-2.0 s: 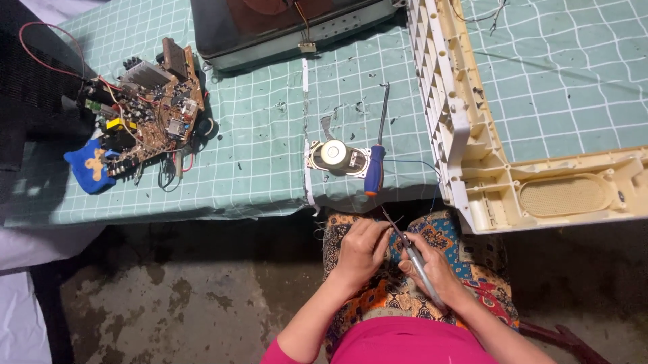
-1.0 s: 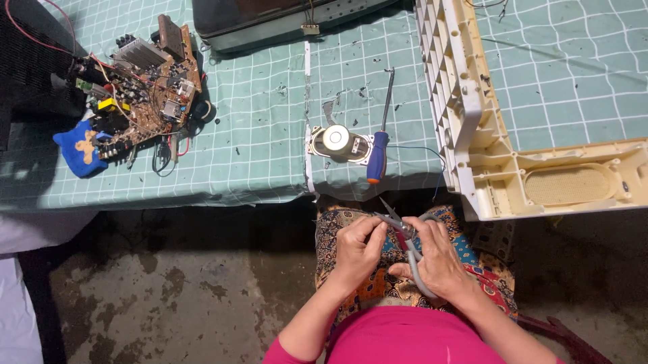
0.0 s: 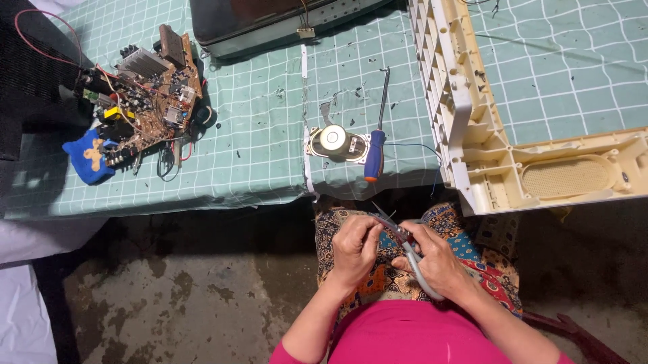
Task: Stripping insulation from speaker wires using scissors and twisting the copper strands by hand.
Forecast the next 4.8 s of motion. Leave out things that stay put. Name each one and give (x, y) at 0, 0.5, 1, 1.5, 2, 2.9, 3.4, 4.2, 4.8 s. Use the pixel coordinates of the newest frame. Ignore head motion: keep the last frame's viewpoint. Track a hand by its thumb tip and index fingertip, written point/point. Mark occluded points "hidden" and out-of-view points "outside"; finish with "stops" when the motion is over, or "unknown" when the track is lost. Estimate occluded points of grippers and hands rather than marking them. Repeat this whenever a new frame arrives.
thin speaker wire: (378, 223) (378, 222) (375, 222) (370, 214) (366, 215) (372, 225) stops
left hand: (379, 226)/(379, 224) (380, 226)/(384, 224) (376, 226)/(375, 225) (370, 223)/(375, 199) (363, 220)/(371, 206) (373, 227)/(383, 230) (375, 229)/(385, 226) (377, 223)/(379, 229) (379, 222)/(382, 225)

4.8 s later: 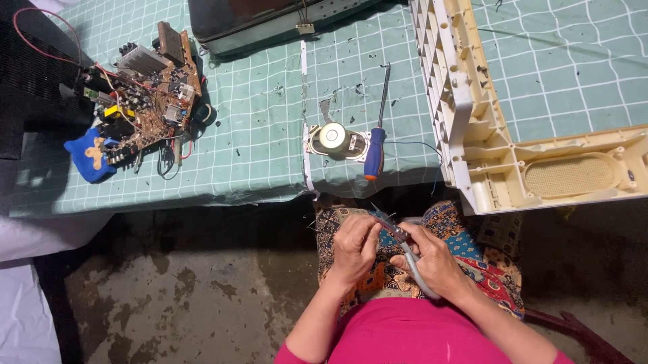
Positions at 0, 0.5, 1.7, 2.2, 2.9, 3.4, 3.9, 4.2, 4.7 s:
grey-handled scissors: (403, 242) (404, 242) (407, 243) (404, 242) (403, 251) (479, 265) (451, 258) (417, 261) (410, 250)
thin speaker wire: (376, 223) (375, 221) (376, 219) (374, 219) (371, 230) (371, 232) (371, 234) (371, 236) (368, 222)
left hand: (379, 221)/(382, 224) (379, 224)/(383, 233) (378, 222)/(381, 223) (379, 226)/(380, 223) (370, 236)/(375, 234) (420, 277)/(400, 303) (396, 311)/(406, 294) (366, 243)/(373, 235) (366, 232)/(371, 222)
right hand: (388, 260)/(396, 227) (391, 259)/(396, 230) (392, 258)/(401, 225) (390, 258)/(396, 227) (393, 263)/(386, 242) (529, 274)/(459, 267) (480, 275)/(425, 252) (417, 304)/(402, 246) (395, 284)/(402, 231)

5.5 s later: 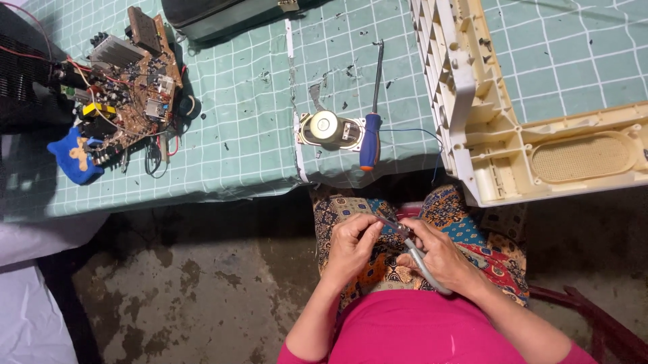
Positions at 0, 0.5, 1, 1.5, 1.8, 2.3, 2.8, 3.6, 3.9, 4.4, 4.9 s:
left hand: (379, 223)/(384, 227) (381, 219)/(383, 221) (385, 218)/(387, 221) (388, 216)/(387, 215) (385, 215)/(385, 213) (386, 225)/(390, 224) (382, 214)/(383, 212) (383, 220)/(388, 231) (386, 217)/(390, 224) stops

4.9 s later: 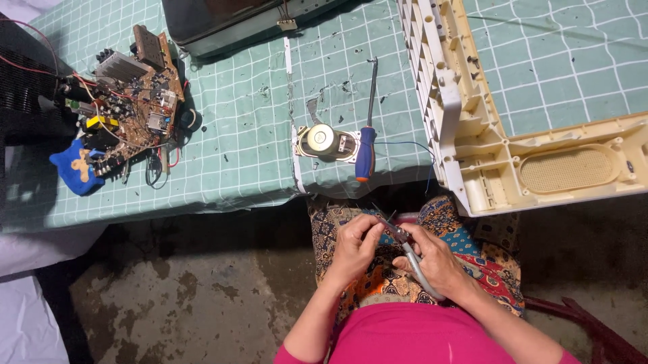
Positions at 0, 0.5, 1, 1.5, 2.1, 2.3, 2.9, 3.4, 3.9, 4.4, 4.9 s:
thin speaker wire: (380, 223) (380, 224) (374, 228) (375, 227) (377, 228) (377, 227) (378, 234) (375, 225) (371, 231) (361, 228) (358, 230)
left hand: (380, 224)/(384, 231) (382, 223)/(383, 226) (375, 231)/(377, 231) (380, 226)/(381, 229) (378, 234)/(381, 234) (377, 231)/(378, 231) (377, 236)/(379, 240) (376, 228)/(379, 231) (372, 235)/(373, 241) (363, 234)/(367, 235) (360, 238)/(369, 221)
right hand: (391, 263)/(398, 227) (390, 263)/(398, 226) (388, 263)/(395, 231) (388, 264)/(397, 228) (393, 263)/(397, 232) (392, 264)/(397, 232) (393, 265)/(397, 234) (393, 260)/(395, 233) (385, 280)/(390, 223) (379, 275)/(387, 218) (373, 263)/(391, 212)

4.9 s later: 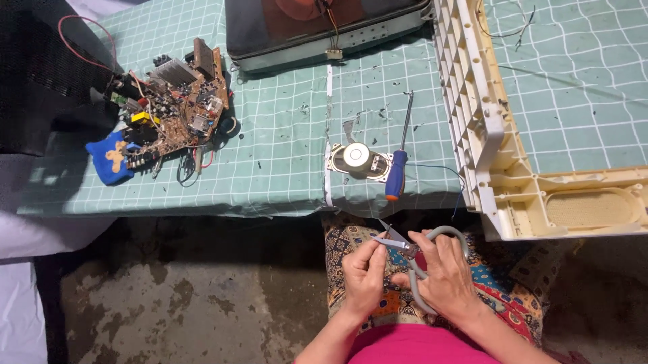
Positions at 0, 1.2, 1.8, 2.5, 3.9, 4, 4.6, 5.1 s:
left hand: (382, 250)/(392, 234) (388, 258)/(396, 248) (389, 256)/(391, 235) (383, 250)/(390, 233) (375, 243)/(379, 232) (376, 242)/(380, 230) (382, 249)/(388, 230) (382, 249)/(387, 227)
right hand: (389, 279)/(413, 230) (395, 263)/(408, 229) (396, 262)/(412, 223) (398, 274)/(414, 231) (394, 283)/(411, 240) (392, 290)/(413, 237) (389, 285)/(414, 233) (394, 276)/(412, 233)

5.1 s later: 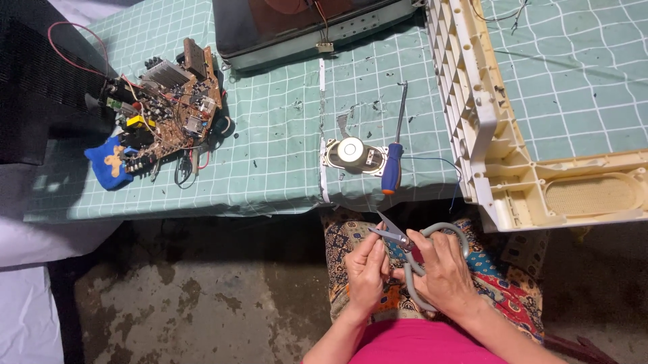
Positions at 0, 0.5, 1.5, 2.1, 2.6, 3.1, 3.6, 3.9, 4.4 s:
grey-handled scissors: (413, 251) (414, 253) (413, 254) (414, 253) (417, 251) (424, 252) (435, 254) (434, 263) (429, 261)
thin speaker wire: (379, 236) (379, 231) (381, 237) (379, 238) (385, 238) (371, 232) (374, 232) (366, 238) (365, 250)
left hand: (382, 246)/(386, 224) (385, 245)/(385, 221) (387, 251)/(386, 225) (384, 250)/(384, 223) (388, 256)/(389, 231) (370, 239)/(379, 239) (372, 237)/(375, 236) (364, 245)/(367, 247) (362, 253)/(364, 255)
right hand: (394, 273)/(411, 229) (397, 273)/(410, 233) (407, 261)/(413, 233) (389, 286)/(410, 229) (401, 267)/(413, 232) (406, 291)/(416, 225) (420, 284)/(426, 232) (420, 287)/(426, 238) (422, 279)/(417, 238)

